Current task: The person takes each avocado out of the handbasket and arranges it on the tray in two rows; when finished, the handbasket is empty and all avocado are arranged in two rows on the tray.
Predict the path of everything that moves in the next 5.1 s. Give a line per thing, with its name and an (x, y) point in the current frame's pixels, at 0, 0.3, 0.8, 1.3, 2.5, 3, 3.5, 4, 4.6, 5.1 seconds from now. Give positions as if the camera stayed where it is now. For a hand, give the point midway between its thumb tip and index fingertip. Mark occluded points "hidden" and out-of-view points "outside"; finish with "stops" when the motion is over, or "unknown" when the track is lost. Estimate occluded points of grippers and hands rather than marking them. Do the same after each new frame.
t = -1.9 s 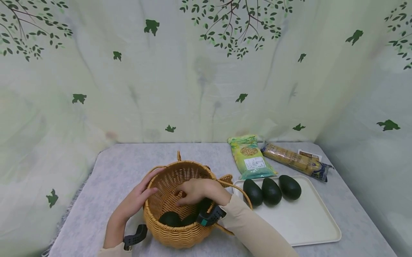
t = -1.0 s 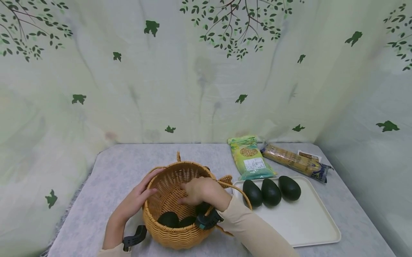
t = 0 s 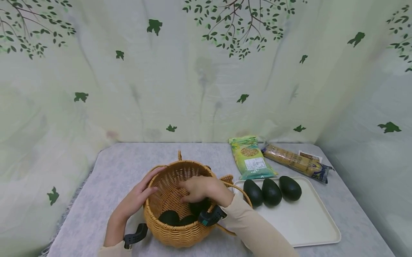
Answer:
dark green avocado: (198, 207) (195, 205) (193, 205) (186, 204) (183, 201) (185, 201) (180, 198) (177, 194) (184, 193) (192, 195)
right hand: (172, 193) (177, 201) (177, 203) (171, 197) (172, 199) (174, 201) (170, 196) (166, 190) (173, 189) (181, 190)

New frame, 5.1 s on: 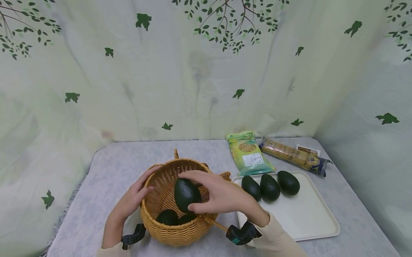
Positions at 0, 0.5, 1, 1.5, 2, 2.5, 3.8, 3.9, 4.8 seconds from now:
dark green avocado: (188, 195) (196, 199) (207, 203) (215, 208) (226, 212) (238, 213) (262, 219) (261, 220) (259, 224)
right hand: (176, 190) (188, 191) (200, 196) (208, 201) (219, 204) (231, 204) (253, 211) (252, 213) (249, 218)

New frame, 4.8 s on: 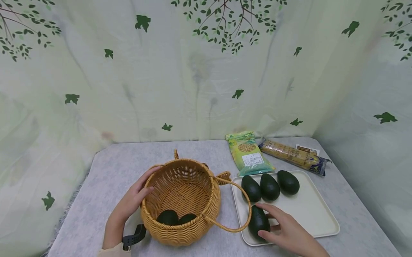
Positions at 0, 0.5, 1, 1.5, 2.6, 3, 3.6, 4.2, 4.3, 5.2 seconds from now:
dark green avocado: (259, 223) (259, 222) (249, 237) stops
right hand: (249, 217) (250, 216) (254, 202) (237, 191) (188, 187) (179, 187) (169, 198) (168, 211) (170, 211) (167, 214)

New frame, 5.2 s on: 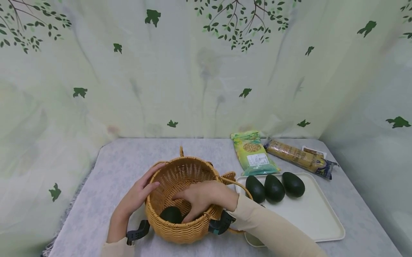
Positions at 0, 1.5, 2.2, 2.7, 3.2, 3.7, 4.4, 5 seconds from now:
dark green avocado: (191, 216) (191, 203) (188, 203) (187, 203) (183, 200) (178, 193) (179, 191) (187, 190)
right hand: (171, 211) (177, 199) (178, 201) (178, 202) (173, 195) (168, 189) (171, 188) (179, 186)

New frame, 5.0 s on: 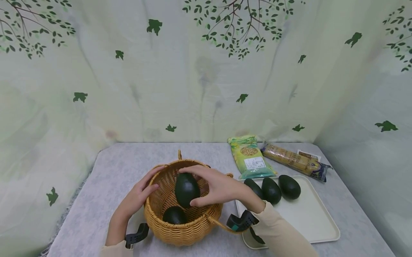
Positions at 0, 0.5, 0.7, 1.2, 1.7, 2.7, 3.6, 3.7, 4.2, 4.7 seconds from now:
dark green avocado: (187, 190) (200, 190) (205, 190) (225, 190) (243, 190) (269, 201) (285, 215) (286, 217) (279, 224) (281, 224)
right hand: (179, 187) (191, 188) (196, 188) (216, 187) (236, 188) (262, 198) (277, 211) (277, 213) (275, 222) (271, 219)

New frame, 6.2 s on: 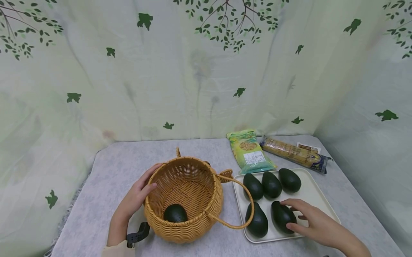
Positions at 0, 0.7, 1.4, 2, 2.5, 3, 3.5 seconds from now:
right hand: (276, 214) (271, 196) (252, 178) (231, 171) (216, 169) (200, 173) (191, 176)

